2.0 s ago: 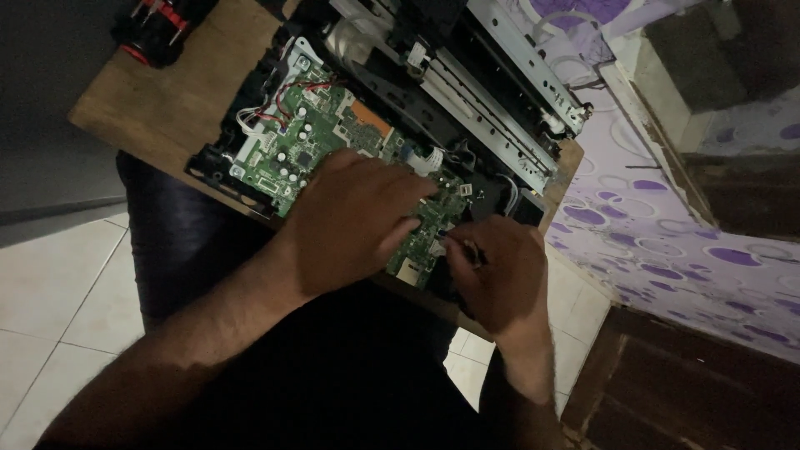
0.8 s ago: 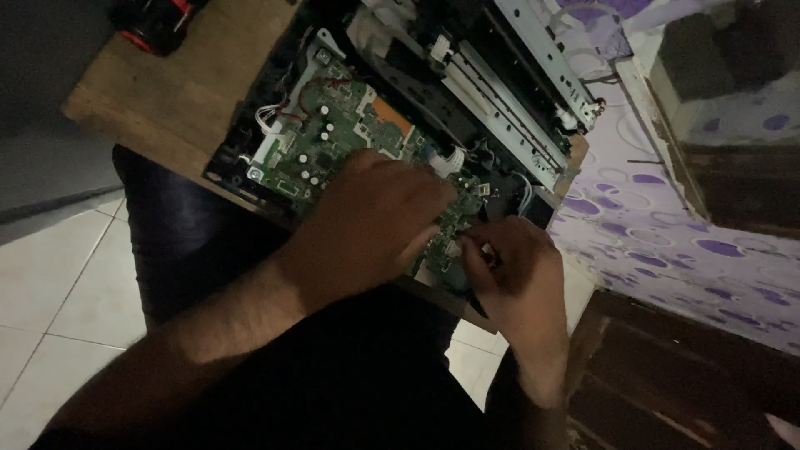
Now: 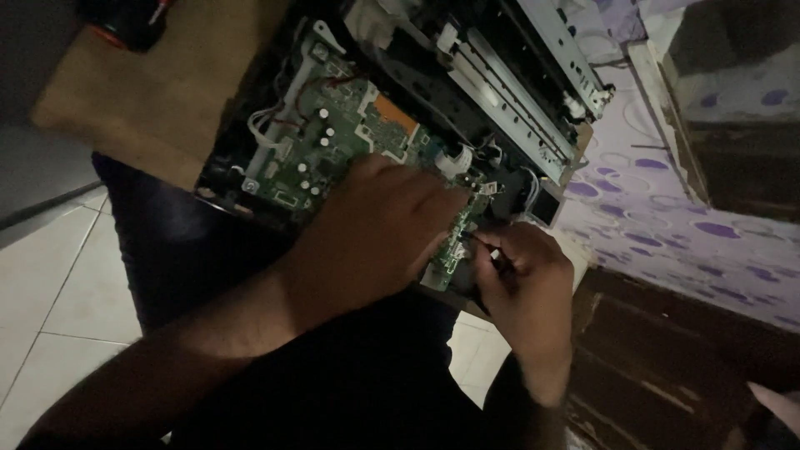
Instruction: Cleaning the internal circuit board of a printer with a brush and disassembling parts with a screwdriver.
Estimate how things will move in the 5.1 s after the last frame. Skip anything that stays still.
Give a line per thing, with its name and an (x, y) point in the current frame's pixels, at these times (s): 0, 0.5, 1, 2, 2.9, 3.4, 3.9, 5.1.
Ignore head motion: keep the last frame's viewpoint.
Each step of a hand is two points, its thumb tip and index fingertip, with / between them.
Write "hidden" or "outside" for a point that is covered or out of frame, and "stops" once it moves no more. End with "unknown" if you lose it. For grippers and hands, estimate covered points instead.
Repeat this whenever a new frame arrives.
yellow wire cable with white connector: (489, 250) (489, 247) (489, 242) (486, 243) (486, 249) (492, 257) (525, 259) (526, 241)
left hand: (438, 235)/(461, 197) (445, 222)/(466, 181) (441, 226)/(467, 181) (438, 223)/(459, 191) (436, 223)/(457, 196) (438, 232)/(468, 203) (501, 251)/(499, 247) (495, 229)/(488, 221)
right hand: (476, 253)/(481, 241) (477, 250)/(481, 236) (475, 247)/(477, 232) (488, 260)/(502, 246) (498, 248)/(502, 235) (512, 261)/(526, 244) (519, 265)/(538, 260) (523, 256)/(509, 247)

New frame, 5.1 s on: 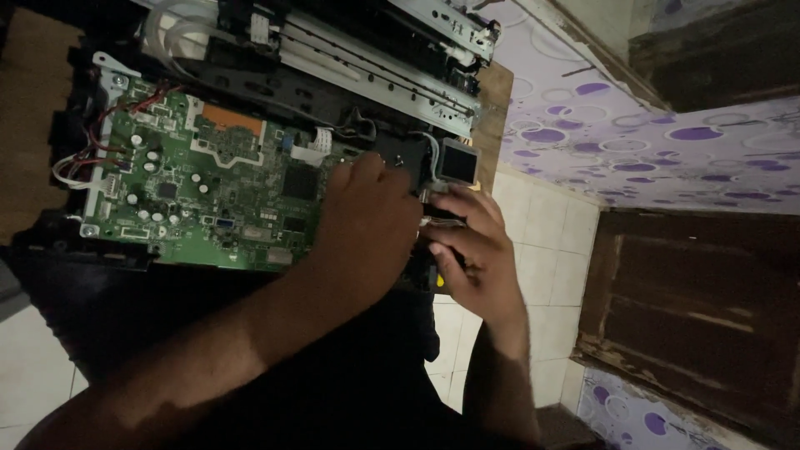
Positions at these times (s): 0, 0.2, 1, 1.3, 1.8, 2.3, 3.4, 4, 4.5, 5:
yellow wire cable with white connector: (438, 222) (435, 222) (420, 228) (414, 226) (387, 220) (391, 220) (392, 222) (391, 224) (386, 217) (389, 223)
left hand: (409, 219)/(400, 213) (407, 208)/(397, 210) (424, 227)/(402, 230) (412, 233)/(395, 218) (346, 236)/(356, 207) (316, 230)/(324, 209) (319, 235)/(324, 207) (314, 231)/(322, 206) (312, 230)/(321, 205) (83, 268)/(12, 260)
right hand: (431, 238)/(420, 233) (425, 242)/(415, 228) (423, 244)/(418, 235) (422, 246)/(422, 228) (385, 233)/(385, 221) (392, 216)/(393, 207) (383, 215)/(383, 217) (380, 213)/(380, 219) (381, 214)/(381, 216) (501, 203)/(518, 186)

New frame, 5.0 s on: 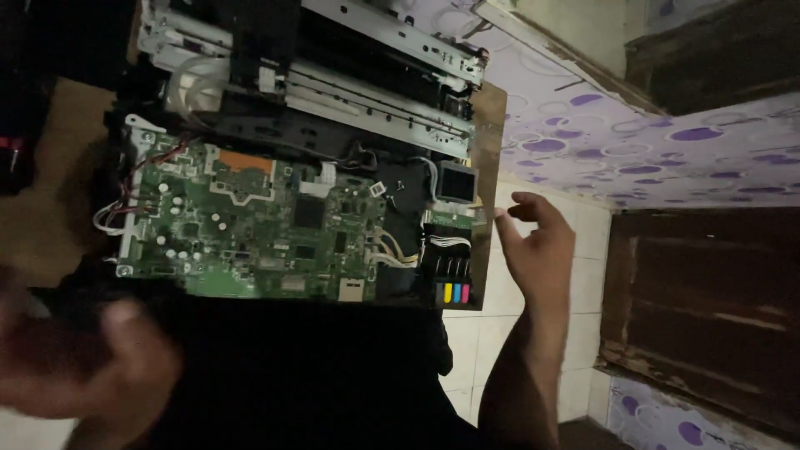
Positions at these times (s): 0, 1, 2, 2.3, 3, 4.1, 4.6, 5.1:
opened printer with green circuit board: (300, 156) (319, 170) (311, 172) (313, 161) (323, 156) (307, 134) (322, 149) (322, 149)
wooden brush with red tip: hidden hidden (514, 190) (523, 194) (526, 199) (301, 160) (404, 226) (431, 240)
red and black twisted wires: (140, 167) (140, 167) (140, 167) (140, 167) (140, 167) (140, 167) (140, 167) (194, 145)
left hand: (115, 314)/(54, 311) (157, 286)/(136, 205) (149, 270)/(123, 203) (125, 260)/(125, 212) (174, 243)/(132, 180) (139, 259)/(105, 181) (51, 273)/(84, 185) (174, 168)/(177, 146)
right hand: (498, 216)/(513, 198) (475, 227)/(481, 189) (506, 225)/(528, 194) (532, 230)/(533, 189) (528, 224)/(528, 192) (287, 207)/(290, 185) (372, 262)/(364, 245) (402, 272)/(415, 237)

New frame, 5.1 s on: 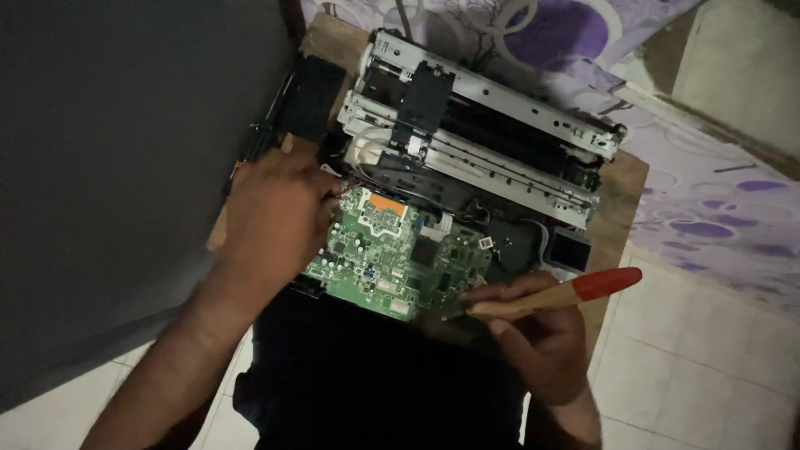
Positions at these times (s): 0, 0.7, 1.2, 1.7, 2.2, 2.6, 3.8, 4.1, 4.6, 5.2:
wooden brush with red tip: (525, 304) (514, 295) (504, 292) stops
left hand: (326, 207)/(331, 192) (343, 203)/(352, 199) (342, 201)/(347, 198) (337, 202)/(345, 198) (338, 210)/(347, 201) (335, 207)/(348, 204) (347, 210)/(351, 203) stops
right hand: (490, 328)/(508, 298) (482, 320)/(495, 289) (475, 317)/(485, 288) stops

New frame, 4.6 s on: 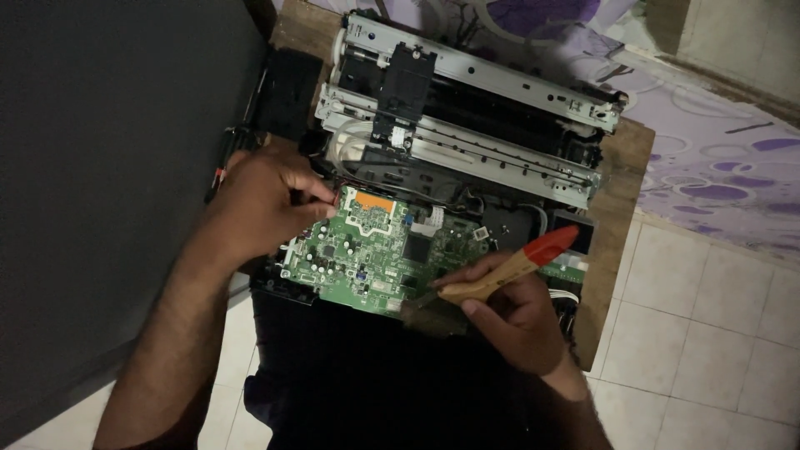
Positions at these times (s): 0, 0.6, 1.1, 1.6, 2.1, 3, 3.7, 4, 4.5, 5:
opened printer with green circuit board: (432, 195) (432, 195) (432, 195) (418, 187) (421, 188) (420, 188) (425, 184) (427, 187) (433, 186) (434, 187)
wooden brush with red tip: (489, 280) (490, 280) (439, 244) (395, 231) (388, 235) (398, 264) (291, 279) (325, 285) (358, 250) (378, 240)
red and black twisted wires: (336, 196) (336, 196) (309, 197) stops
left hand: (329, 214)/(332, 205) (326, 209)/(330, 204) (295, 199)/(300, 163) (336, 301)/(247, 230) (327, 281)/(264, 216) (327, 279)/(264, 217) (332, 276)/(270, 229) (341, 280)/(277, 219) (344, 274)/(276, 222) (343, 280)/(281, 227)
right hand: (468, 309)/(472, 276) (464, 309)/(471, 278) (411, 276)/(402, 249) (377, 258)/(400, 252) (365, 265)/(376, 252) (366, 288)/(371, 267) (291, 305)/(293, 279) (298, 317)/(320, 294) (350, 265)/(341, 241) (366, 254)/(359, 235)

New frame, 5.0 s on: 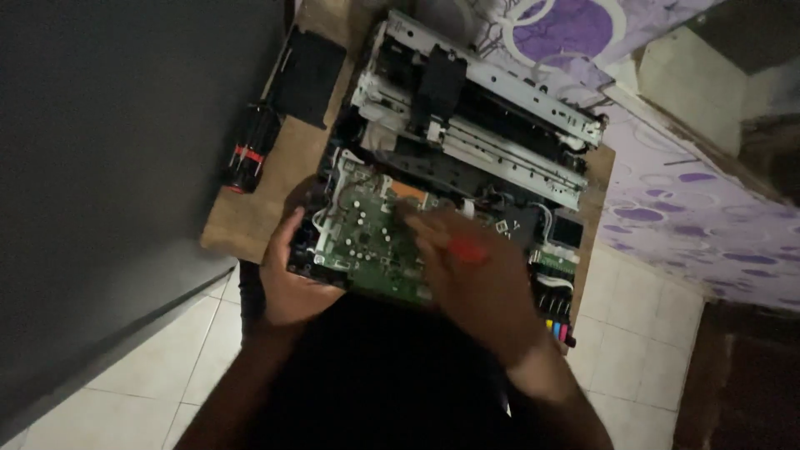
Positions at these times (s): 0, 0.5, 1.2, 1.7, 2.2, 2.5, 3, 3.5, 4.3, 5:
wooden brush with red tip: (431, 229) (460, 222) (439, 208) (445, 241) (451, 255) (438, 244) (399, 197) (432, 213) (430, 259) (506, 279)
right hand: (421, 241)/(411, 223) (436, 237)/(428, 218) (423, 229)/(408, 202) (423, 256)/(416, 239) (430, 276)/(424, 254) (411, 260)/(405, 239) (380, 219)/(371, 194) (418, 235)/(408, 209) (415, 264)/(407, 244) (460, 290)/(461, 264)

